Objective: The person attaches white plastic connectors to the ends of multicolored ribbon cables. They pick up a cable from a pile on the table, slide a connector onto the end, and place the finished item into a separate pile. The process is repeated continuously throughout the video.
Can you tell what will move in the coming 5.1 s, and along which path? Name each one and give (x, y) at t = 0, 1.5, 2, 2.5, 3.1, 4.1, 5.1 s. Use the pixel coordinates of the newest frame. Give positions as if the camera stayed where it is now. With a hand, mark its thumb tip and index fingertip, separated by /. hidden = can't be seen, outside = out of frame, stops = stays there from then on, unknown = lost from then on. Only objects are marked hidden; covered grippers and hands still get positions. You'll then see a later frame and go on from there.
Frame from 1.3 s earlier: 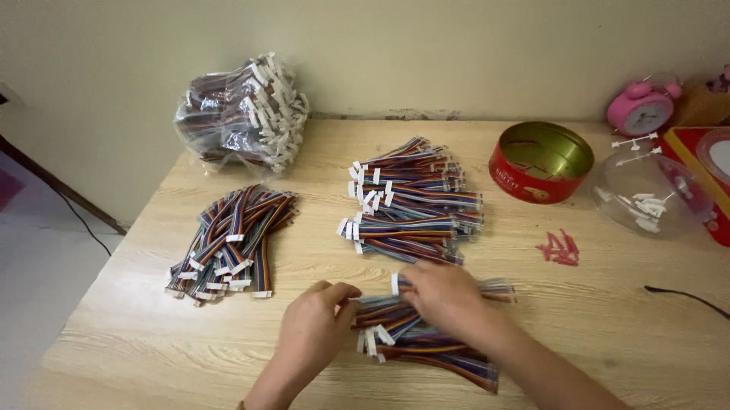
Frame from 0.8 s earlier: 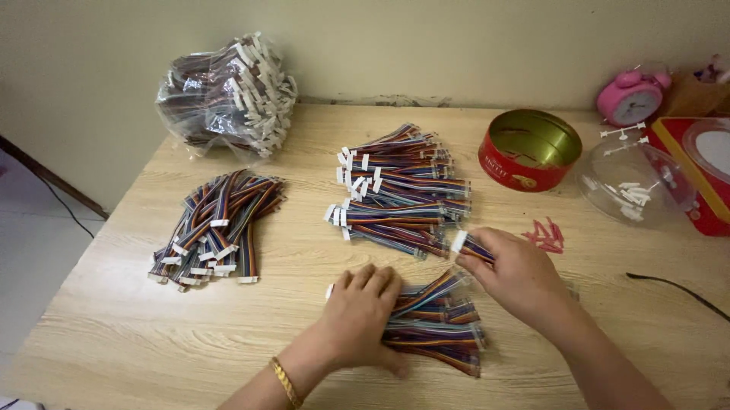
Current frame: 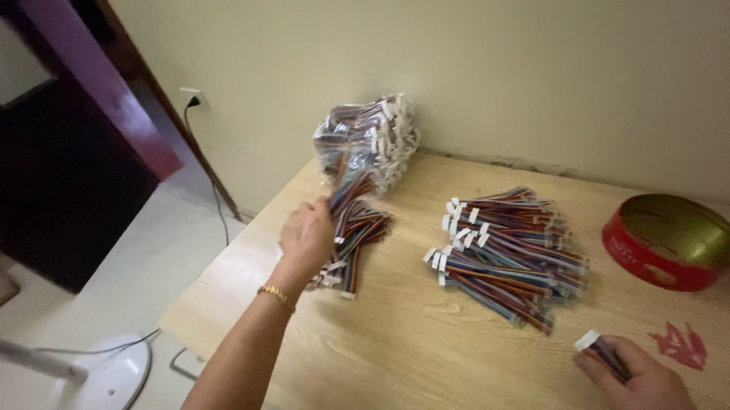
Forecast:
ribbon cable with white connector: (610, 359) (714, 360) (685, 358) (688, 367) (694, 357) (611, 350) (491, 335)
ribbon cable with white connector: hidden (493, 286) (500, 301) (498, 361) (500, 351) (506, 338) (525, 321)
left hand: (326, 213)/(319, 211) (436, 290)/(435, 281) (445, 290)/(441, 282) (448, 315)/(457, 315) (447, 317)/(453, 313) (453, 317)/(460, 313) (459, 316)/(463, 311)
right hand: (582, 362)/(594, 352) (697, 363)/(706, 367) (657, 357)/(671, 360) (657, 354)/(684, 358) (663, 348)/(680, 350) (578, 336)/(570, 313) (476, 344)/(463, 307)

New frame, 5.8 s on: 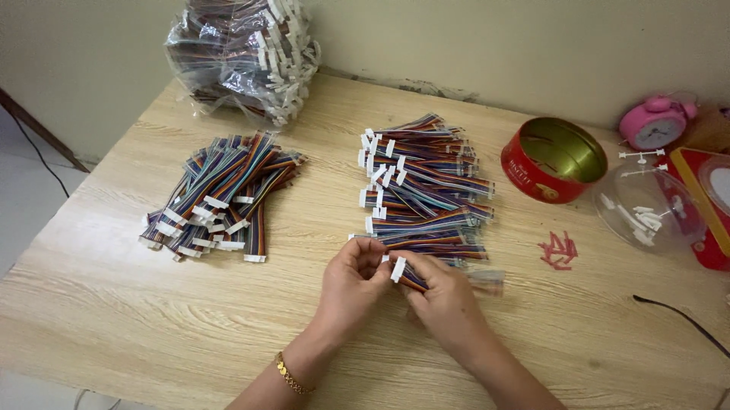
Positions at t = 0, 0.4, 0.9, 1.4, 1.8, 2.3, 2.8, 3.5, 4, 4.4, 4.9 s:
ribbon cable with white connector: (415, 279) (413, 283) (401, 289) (405, 287) (414, 279) (431, 278) (429, 281) (545, 247) (570, 254) (563, 255) (559, 254)
ribbon cable with white connector: (454, 273) (457, 258) (437, 261) (442, 261) (448, 261) (448, 259) (446, 262) (436, 349) (418, 356) stops
ribbon cable with white connector: hidden hidden hidden hidden hidden hidden hidden hidden (419, 240) (428, 232) (424, 221)
left hand: (390, 263)/(385, 251) (387, 265)/(386, 252) (378, 274)/(372, 253) (383, 263)/(372, 248) (383, 262)/(376, 246) (388, 264)/(394, 252) (394, 272)/(400, 261) (378, 295)/(377, 282) (372, 251)/(365, 228) (377, 239)/(375, 230) (364, 230)/(371, 224)
right hand: (405, 287)/(394, 252) (399, 293)/(392, 252) (400, 296)/(384, 258) (397, 298)/(386, 253) (401, 292)/(392, 249) (410, 276)/(420, 275) (409, 276)/(421, 280) (513, 255)/(527, 251) (547, 256)/(558, 255) (546, 252)/(559, 253) (542, 250)/(555, 237)

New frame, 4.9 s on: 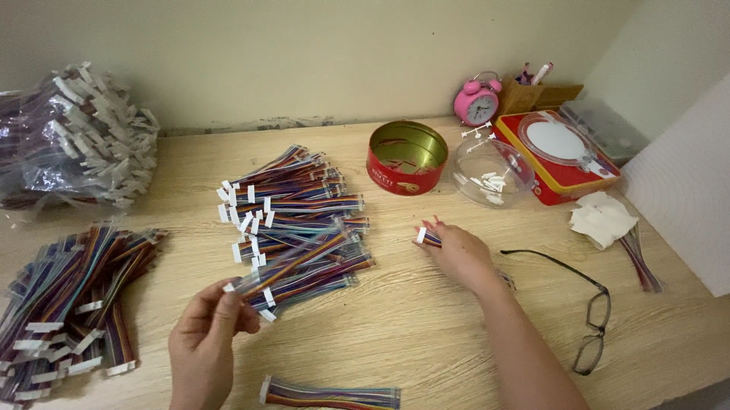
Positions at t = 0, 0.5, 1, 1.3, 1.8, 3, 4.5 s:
ribbon cable with white connector: (435, 240) (427, 242) (381, 268) (321, 290) (289, 319) (291, 335) (295, 327)
ribbon cable with white connector: (297, 261) (302, 266) (309, 278) (286, 293) (323, 277) (340, 278) (330, 285)
left hand: (232, 297)/(242, 284) (243, 297)/(250, 285) (251, 302)/(260, 295) (258, 306)/(267, 308) (269, 313)/(273, 313) (272, 321)/(270, 316) (267, 318)/(277, 308)
right hand: (419, 243)/(428, 226) (416, 248)/(422, 229) (355, 277)/(343, 268) (299, 306)/(292, 293) (283, 328)/(255, 282) (291, 351)/(263, 312) (286, 346)/(263, 308)

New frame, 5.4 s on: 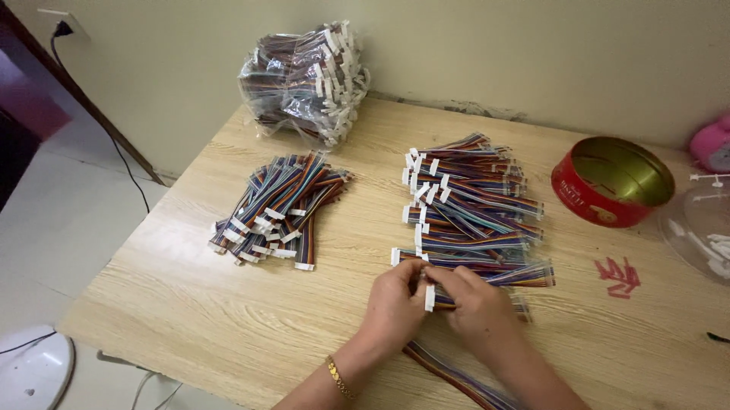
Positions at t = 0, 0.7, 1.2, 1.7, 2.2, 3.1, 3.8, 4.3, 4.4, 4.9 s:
ribbon cable with white connector: (445, 300) (447, 298) (470, 290) (460, 296) (470, 283) (479, 292) (476, 296) stops
small red plastic clip: hidden hidden (443, 281) (435, 272) (428, 265) (446, 285) (444, 287) (447, 290) (448, 290) hidden
left hand: (428, 276)/(430, 269) (428, 275)/(431, 268) (430, 274)/(441, 270) (433, 287)/(439, 275) (424, 275)/(430, 263) (442, 290)/(452, 277) (438, 284)/(449, 279) (440, 286)/(451, 282) (442, 288)/(453, 284) (444, 293)/(455, 289)
right hand: (455, 306)/(431, 265) (447, 307)/(431, 265) (445, 302)/(437, 267) (450, 308)/(434, 268) (445, 308)/(455, 260) (459, 292)/(472, 300) (458, 297)/(475, 310) (460, 298)/(478, 311) (460, 301)/(480, 316) (461, 301)/(473, 305)

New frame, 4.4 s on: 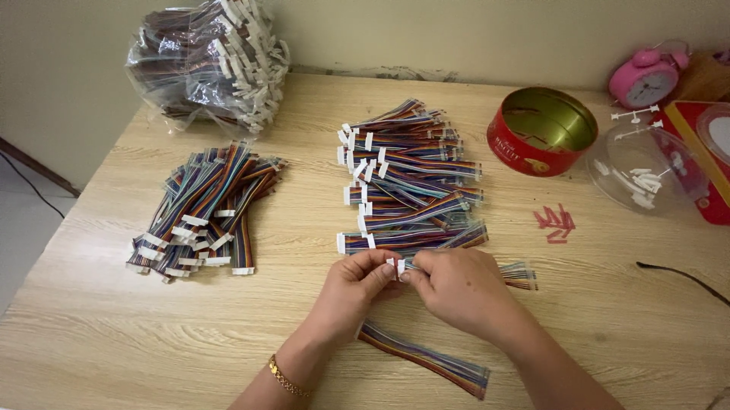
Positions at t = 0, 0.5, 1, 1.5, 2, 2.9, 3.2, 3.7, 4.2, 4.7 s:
ribbon cable with white connector: (420, 269) (420, 270) (417, 270) (497, 221) (566, 227) (568, 218) (574, 220) (587, 237) (467, 273) (532, 266)
ribbon cable with white connector: (443, 245) (440, 237) (439, 237) (426, 264) (418, 311) stops
ribbon cable with white connector: hidden hidden hidden hidden (413, 237) (429, 216) (430, 215) (431, 217) (419, 247) (431, 231)
left hand: (390, 266)/(401, 260) (392, 271)/(403, 264) (394, 272)/(404, 266) (377, 264)/(387, 259) (365, 249)/(362, 218) (366, 240)/(377, 240) (377, 248)/(385, 237) (370, 245)/(379, 240) (371, 250)/(383, 242) (362, 243)/(372, 234)
right hand: (407, 276)/(429, 287) (408, 276)/(421, 277) (406, 275)/(415, 279) (473, 232)/(478, 230) (552, 230)/(562, 230) (557, 225)/(565, 221) (557, 224)/(562, 216) (563, 234)/(554, 203) (437, 265)/(432, 266) (515, 218)/(504, 212)

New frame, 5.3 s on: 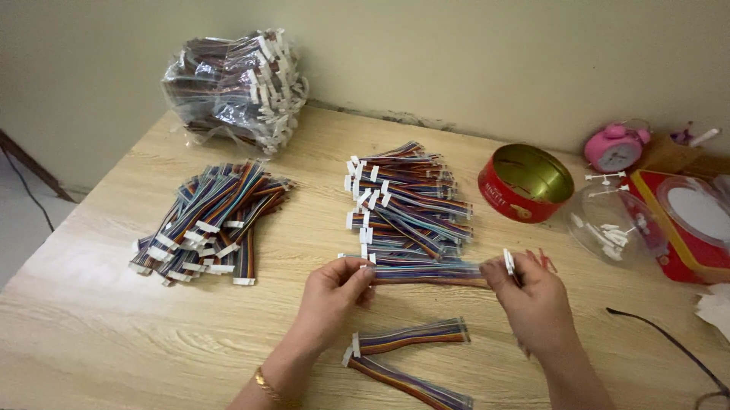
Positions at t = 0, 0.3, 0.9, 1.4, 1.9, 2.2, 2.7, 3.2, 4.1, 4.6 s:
ribbon cable with white connector: (517, 285) (511, 291) (544, 291) (460, 313) (438, 298) (410, 285) (403, 292) (416, 287) (395, 298) (395, 298)
ribbon cable with white connector: (428, 272) (426, 273) (422, 252) (428, 266) (407, 269) (449, 272) (445, 275) (454, 267) (438, 271) (431, 273)
small red plastic clip: hidden hidden hidden (407, 291) (402, 278) (384, 279) (388, 281) (392, 283) hidden hidden
left hand: (370, 271)/(376, 271) (368, 264)/(372, 266) (359, 261)/(367, 260) (367, 266)/(375, 270) (367, 269)/(375, 264) (374, 276)/(381, 272) (376, 279)/(376, 260) (378, 278)/(379, 258) (372, 287)/(368, 265) (373, 283)/(359, 258)
right hand: (487, 265)/(488, 271) (483, 274)/(483, 277) (513, 270)/(511, 266) (416, 309)/(407, 292) (406, 290)/(405, 265) (388, 297)/(389, 266) (382, 299)/(380, 272) (390, 300)/(388, 274) (383, 313)/(373, 277) (395, 308)/(371, 271)

